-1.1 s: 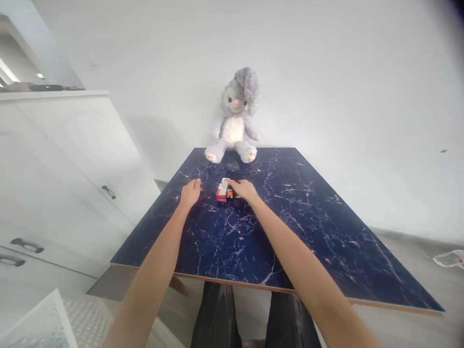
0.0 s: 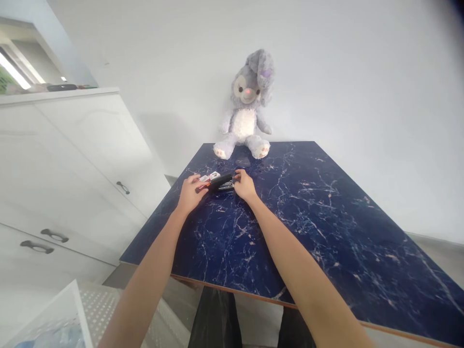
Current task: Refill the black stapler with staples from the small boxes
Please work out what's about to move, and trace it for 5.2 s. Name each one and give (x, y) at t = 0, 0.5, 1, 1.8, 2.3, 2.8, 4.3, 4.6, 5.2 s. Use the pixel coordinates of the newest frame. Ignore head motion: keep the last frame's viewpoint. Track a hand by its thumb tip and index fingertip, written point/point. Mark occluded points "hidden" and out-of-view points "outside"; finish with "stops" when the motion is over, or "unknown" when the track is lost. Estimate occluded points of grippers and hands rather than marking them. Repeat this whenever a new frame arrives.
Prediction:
red and white staple box: (204, 180) (203, 180) (203, 183) (217, 183) (221, 190) (218, 188) (224, 194) (226, 192) (196, 175)
left hand: (206, 189)/(207, 184) (198, 184)/(198, 176) (193, 187)/(194, 186) (211, 187)/(215, 180) (218, 191)/(218, 186) (215, 189)/(213, 184) (219, 193)/(220, 189) (220, 192)/(223, 187) (192, 178)/(192, 174)
right hand: (238, 184)/(234, 173) (241, 184)/(234, 181) (243, 181)/(240, 178) (252, 187)/(247, 185) (239, 188)/(236, 183) (240, 188)/(237, 185) (235, 188)/(238, 186) (238, 187)/(236, 187) (237, 191)/(240, 183)

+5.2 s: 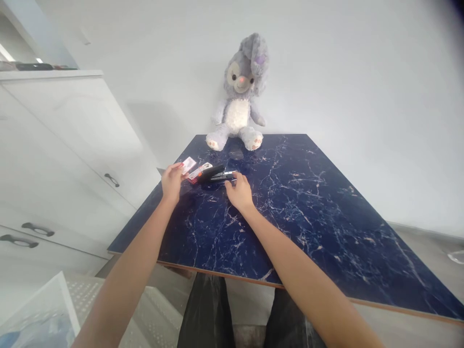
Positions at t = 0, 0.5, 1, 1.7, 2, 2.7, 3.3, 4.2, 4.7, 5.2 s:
red and white staple box: (187, 165) (197, 173) (197, 173) (196, 173) (187, 172) (180, 172) (190, 183) hidden hidden hidden
red and white staple box: (195, 174) (195, 174) (195, 174) (195, 174) (195, 174) hidden hidden (187, 173) (186, 173) (185, 186)
left hand: (183, 168)/(183, 165) (196, 178)/(196, 170) (204, 182)/(204, 170) (194, 178)/(196, 171) (197, 180)/(192, 175) (180, 171)/(180, 169) (191, 179)/(195, 179) (192, 178)/(192, 174) (193, 181)/(185, 172) (207, 198)/(195, 184)

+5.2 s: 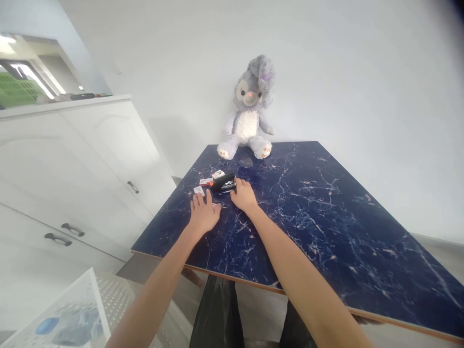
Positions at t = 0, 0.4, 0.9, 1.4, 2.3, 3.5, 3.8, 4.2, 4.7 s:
black stapler with orange button: (223, 182) (223, 182) (222, 181) (232, 186) (258, 198) stops
red and white staple box: hidden (241, 214) (240, 224) (240, 224) (240, 224) (240, 224) (240, 224) (247, 211) (242, 223)
red and white staple box: (199, 191) (233, 194) (262, 217) (262, 217) (262, 217) (262, 217) (262, 217) (262, 217) (262, 222)
red and white staple box: (206, 182) (206, 182) hidden hidden (251, 187) (243, 184) (240, 191) (238, 195) (239, 198)
small white box with dark picture: (218, 174) (218, 174) (219, 173) (231, 178) (262, 189) stops
left hand: (219, 203)/(207, 190) (244, 214)/(240, 192) (210, 173)/(213, 170) unknown
right hand: (235, 190)/(235, 180) (247, 182)/(244, 174) (243, 175)/(241, 173) (270, 172)/(261, 173) (271, 207)/(275, 203) (279, 192)/(294, 204) (258, 215)/(256, 213) (252, 219)/(246, 198) (259, 237)/(248, 215)

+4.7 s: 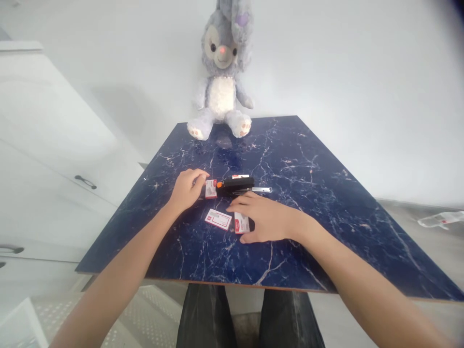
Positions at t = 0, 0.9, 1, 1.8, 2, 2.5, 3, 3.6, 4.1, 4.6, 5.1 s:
black stapler with orange button: (236, 185) (236, 185) (236, 185) (236, 185) (236, 185) (236, 185) (236, 185) (239, 185) (239, 186) (239, 187) (253, 191)
red and white staple box: (241, 223) (225, 193) (222, 190) (217, 181) (220, 181) (232, 190) (236, 206) stops
red and white staple box: (211, 189) (211, 189) (211, 189) (211, 189) (211, 189) (211, 189) (211, 189) (211, 189) (211, 189) (211, 189) (228, 196)
strip of staples: hidden hidden hidden (253, 168) (254, 169) (248, 171) (274, 164) (261, 187) hidden hidden hidden
left hand: (204, 176)/(209, 178) (220, 189)/(220, 184) (217, 185)/(217, 183) (208, 178)/(208, 175) (208, 180)/(211, 176) (223, 196)/(227, 186) (221, 193)/(221, 189) (224, 198)/(225, 200) (220, 194)/(223, 178) (220, 194)/(222, 177) (227, 197)/(230, 188)
right hand: (239, 234)/(225, 210) (236, 199)/(231, 182) (237, 197)/(232, 181) (253, 174)/(256, 177) (252, 173)/(256, 176) (249, 176)/(251, 178) (271, 164)/(271, 163) (259, 192)/(257, 188) (271, 182)/(278, 193) (259, 199)/(256, 197) (263, 186)/(254, 181)

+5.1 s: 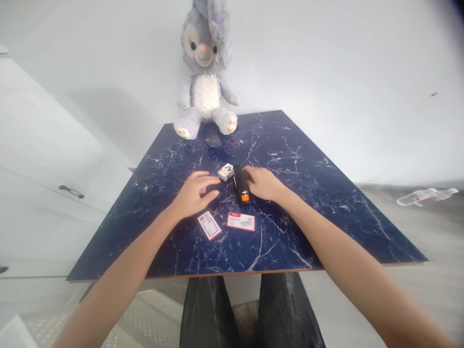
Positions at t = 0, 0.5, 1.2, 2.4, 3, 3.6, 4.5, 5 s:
black stapler with orange button: (241, 185) (241, 185) (242, 183) (251, 183) (255, 184) (255, 184) (250, 185) (249, 185)
red and white staple box: (209, 225) (209, 225) (209, 225) (216, 222) (237, 198) (235, 194) stops
red and white staple box: (241, 221) (241, 221) (221, 182) (242, 205) stops
red and white staple box: (217, 190) (231, 195) (236, 202) stops
left hand: (217, 193)/(220, 184) (234, 207)/(232, 193) (223, 201)/(222, 190) (221, 228)/(212, 213) (236, 210)/(233, 196) (239, 210)/(237, 184) (218, 171)/(226, 172) (229, 209)/(221, 164)

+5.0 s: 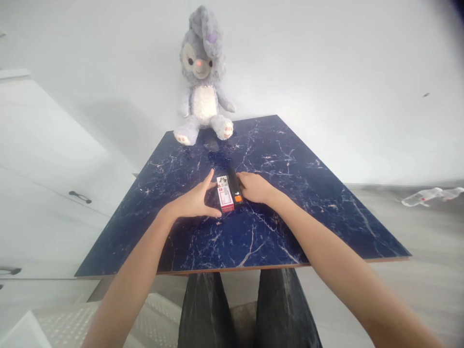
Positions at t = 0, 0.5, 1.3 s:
black stapler with orange button: (235, 187) (238, 186) (288, 142)
red and white staple box: (225, 196) (229, 194) (284, 151)
red and white staple box: (228, 208) (231, 205) (288, 155)
small white box with dark picture: (223, 181) (225, 179) (280, 145)
left hand: (221, 210)/(213, 168) (226, 211)/(218, 170) (281, 167)/(274, 139)
right hand: (241, 185)/(234, 181) (238, 174)/(240, 182) (296, 148)/(295, 151)

